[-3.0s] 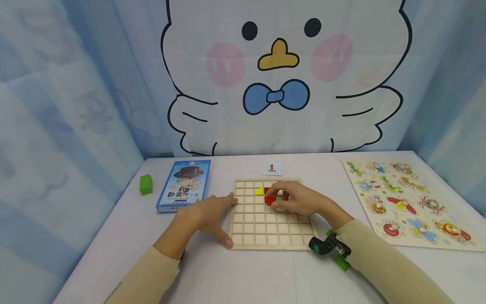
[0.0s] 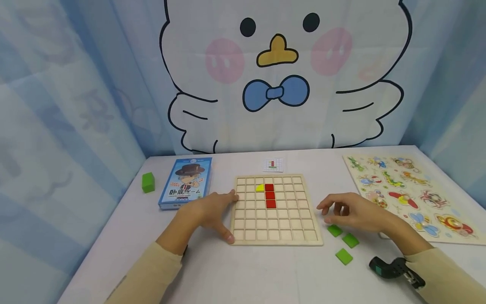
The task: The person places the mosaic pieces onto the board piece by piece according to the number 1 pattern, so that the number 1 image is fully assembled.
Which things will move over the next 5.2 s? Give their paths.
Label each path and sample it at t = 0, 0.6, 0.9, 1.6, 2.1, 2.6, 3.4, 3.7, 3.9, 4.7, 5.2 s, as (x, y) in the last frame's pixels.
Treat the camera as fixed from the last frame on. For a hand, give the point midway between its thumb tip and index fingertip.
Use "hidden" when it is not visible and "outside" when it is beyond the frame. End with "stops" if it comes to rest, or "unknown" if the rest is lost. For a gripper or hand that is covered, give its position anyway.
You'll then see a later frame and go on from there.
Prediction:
green square tile: (335, 230) (335, 230) (333, 227) (335, 219) (329, 209) (318, 198) (302, 191) (296, 189) (290, 189) (274, 196) (267, 202)
right hand: (321, 214) (328, 225) (328, 224) (332, 216) (328, 208) (319, 198) (302, 191) (297, 190) (291, 190) (275, 198) (268, 204)

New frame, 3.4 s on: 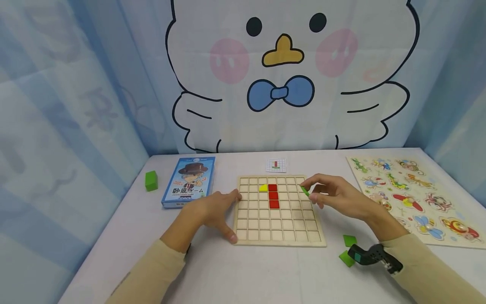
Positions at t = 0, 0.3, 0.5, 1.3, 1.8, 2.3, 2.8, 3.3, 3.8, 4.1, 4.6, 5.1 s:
green square tile: (306, 192) (300, 189) (294, 189) (278, 196) (271, 203) (265, 208) (265, 212) stops
right hand: (307, 192) (301, 191) (296, 191) (279, 198) (272, 204) (265, 209) (263, 211) (264, 212) (266, 213) (270, 212) (287, 211) (304, 215)

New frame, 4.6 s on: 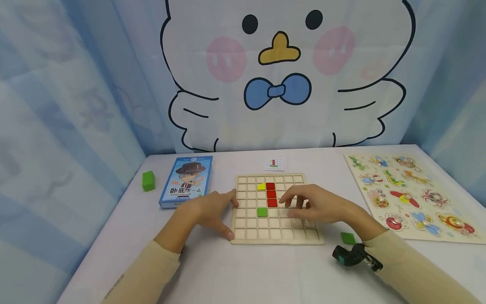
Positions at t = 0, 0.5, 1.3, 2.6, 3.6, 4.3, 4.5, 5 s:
green square tile: (348, 238) (348, 238) (348, 238) (350, 238) (345, 214) (329, 207) (321, 203) (300, 198)
right hand: (285, 210) (302, 213) (331, 226) (346, 236) (346, 213) (329, 205) (322, 202) (300, 199)

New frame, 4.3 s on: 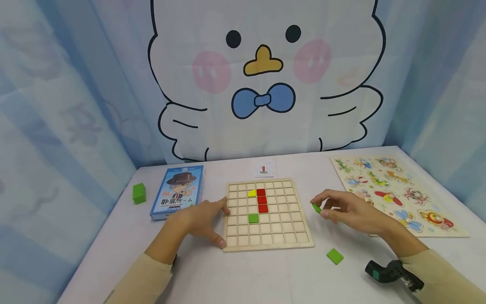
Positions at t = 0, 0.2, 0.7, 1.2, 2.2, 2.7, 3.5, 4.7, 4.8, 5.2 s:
green square tile: (317, 209) (309, 205) (289, 202) (277, 204) (264, 212) (263, 216) stops
right hand: (317, 207) (310, 204) (290, 202) (278, 203) (264, 212) (262, 215) (264, 216) (291, 220) (294, 221) (304, 226)

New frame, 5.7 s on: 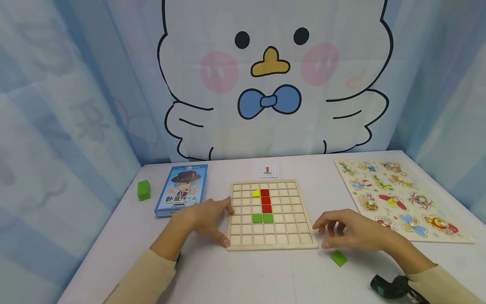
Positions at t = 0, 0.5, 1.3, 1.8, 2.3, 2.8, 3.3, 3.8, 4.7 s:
green square tile: (339, 258) (339, 258) (338, 247) (332, 233) (321, 222) (311, 214) (299, 210) (290, 210) (280, 211)
right hand: (318, 236) (329, 247) (333, 244) (328, 228) (319, 220) (311, 213) (299, 209) (290, 209) (278, 212)

